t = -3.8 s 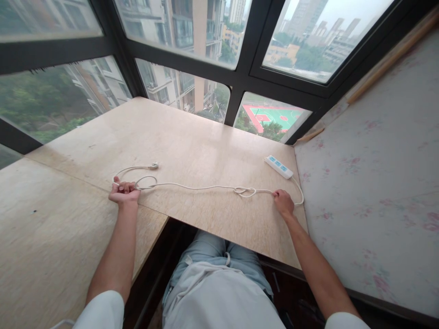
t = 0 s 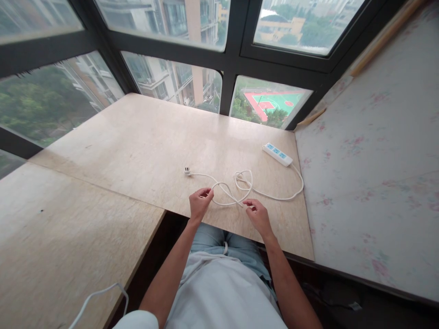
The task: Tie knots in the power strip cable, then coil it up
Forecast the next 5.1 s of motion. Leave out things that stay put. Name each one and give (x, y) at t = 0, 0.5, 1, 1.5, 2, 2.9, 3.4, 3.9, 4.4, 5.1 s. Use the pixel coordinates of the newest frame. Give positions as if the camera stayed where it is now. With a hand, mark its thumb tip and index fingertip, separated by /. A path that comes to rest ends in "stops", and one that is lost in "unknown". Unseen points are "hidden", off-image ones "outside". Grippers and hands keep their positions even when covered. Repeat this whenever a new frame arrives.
left hand: (213, 191)/(213, 190) (214, 191)/(214, 190) (203, 190)/(203, 190) (200, 193)/(198, 191) (228, 222)/(224, 197) (154, 160)/(164, 160) (148, 164)/(150, 161) (159, 162)/(156, 161) (245, 187)/(246, 174) (242, 182)/(242, 182)
right hand: (249, 209)/(244, 203) (220, 190)/(219, 193) (273, 197)/(272, 197) (270, 194)/(261, 193) (236, 210)/(237, 207) (249, 189)/(248, 185) (271, 185)/(268, 188) (280, 184)/(277, 186) (262, 191)/(257, 188) (276, 204)/(272, 201)

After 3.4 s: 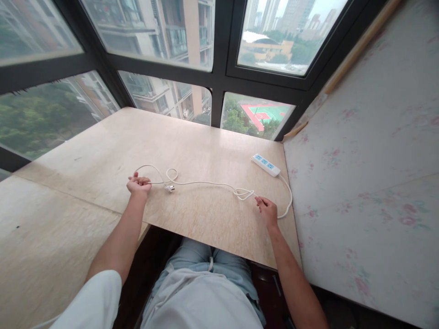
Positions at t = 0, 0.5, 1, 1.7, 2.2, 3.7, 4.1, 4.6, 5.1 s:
white power strip with cable: (265, 164) (267, 164) (268, 163) (267, 165) (267, 169) (259, 176) stops
left hand: (135, 177)/(136, 174) (146, 175)/(143, 174) (230, 200)/(231, 187) (225, 196)/(227, 194) (223, 193)/(225, 195) (220, 195)/(221, 196) (220, 198)/(221, 200) (230, 223)/(228, 218) (214, 202)/(217, 188)
right hand: (257, 198)/(256, 201) (266, 196)/(264, 198) (246, 204)/(243, 201) (263, 217)/(259, 213) (243, 205)/(236, 195) (283, 192)/(279, 194) (277, 201)/(274, 203) (241, 200)/(242, 198) (225, 199)/(225, 201)

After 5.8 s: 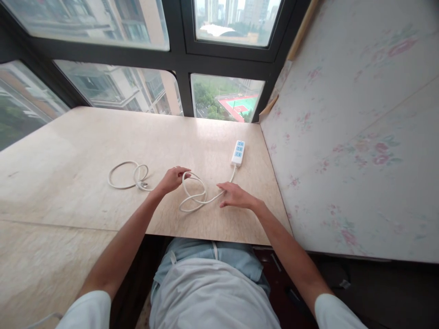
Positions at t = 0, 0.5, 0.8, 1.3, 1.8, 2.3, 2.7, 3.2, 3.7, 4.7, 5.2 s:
white power strip with cable: (238, 153) (245, 148) (246, 148) (248, 148) (250, 162) (246, 171) (244, 173) (248, 176) (244, 182) (234, 182) (222, 183)
right hand: (218, 204)/(214, 187) (247, 173)/(244, 174) (254, 170)/(251, 170) (249, 185)/(249, 184) (235, 200)/(234, 201) (209, 191)/(205, 186) (220, 199)/(215, 188) (235, 197)/(234, 200) (212, 192)/(214, 193) (209, 189)/(208, 188) (220, 190)/(219, 190)

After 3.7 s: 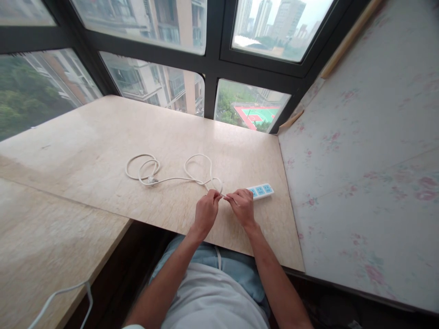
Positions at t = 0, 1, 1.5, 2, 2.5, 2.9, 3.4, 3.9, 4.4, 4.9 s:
white power strip with cable: (259, 191) (250, 190) (238, 188) (228, 191) (183, 179) (213, 152) (234, 161) (240, 169) (250, 172) (275, 168)
left hand: (220, 196)/(219, 197) (216, 185)/(217, 186) (206, 175)/(207, 179) (198, 179)/(197, 182) (146, 145)/(147, 144) (177, 131)/(179, 122) (211, 150)/(211, 144) (220, 156)/(220, 150) (230, 161)/(231, 156) (200, 175)/(201, 171)
right hand: (225, 196)/(226, 197) (224, 192)/(222, 191) (235, 196)/(233, 195) (244, 192)/(244, 193) (255, 195)/(255, 195) (256, 199)/(254, 202) (253, 200)/(257, 195) (255, 194)/(263, 184) (248, 180)/(253, 165) (270, 173)/(277, 168)

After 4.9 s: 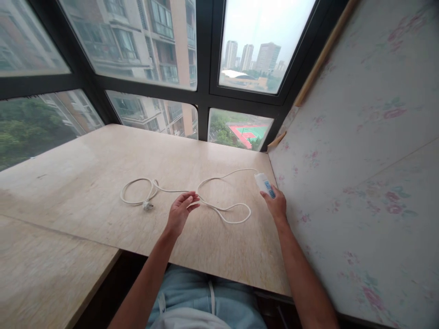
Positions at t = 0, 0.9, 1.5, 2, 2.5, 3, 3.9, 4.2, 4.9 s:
white power strip with cable: (265, 186) (258, 191) (264, 198) (264, 199) (262, 201) (263, 204) (265, 207) (263, 208) (261, 219)
left hand: (193, 198)/(194, 194) (149, 202)/(144, 198) (159, 209)/(152, 208) (121, 231)/(124, 227) (119, 228)/(120, 228) (112, 242)/(109, 245) (181, 255)/(187, 234) (182, 248)/(183, 234) (187, 247)/(185, 231)
right hand: (262, 191)/(269, 185) (256, 195)/(262, 189) (196, 216)/(195, 199) (212, 207)/(212, 206) (227, 186)/(226, 187) (230, 177)/(229, 172) (220, 224)/(216, 217) (234, 217)/(225, 213) (238, 244)/(236, 230)

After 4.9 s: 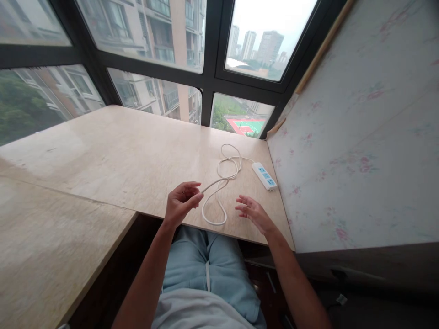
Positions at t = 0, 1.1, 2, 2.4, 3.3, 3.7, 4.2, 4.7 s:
left hand: (204, 197)/(201, 187) (240, 211)/(244, 198) (198, 207)/(197, 212) (188, 199)/(188, 202) (189, 209)/(187, 206) (195, 209)/(192, 203) (196, 204)/(207, 199) (228, 203)/(233, 201)
right hand: (241, 205)/(238, 197) (240, 197)/(236, 192) (227, 196)/(224, 195) (220, 202)/(220, 197) (220, 213)/(225, 211) (225, 213)/(228, 214) (231, 208)/(229, 209) (244, 207)/(243, 210)

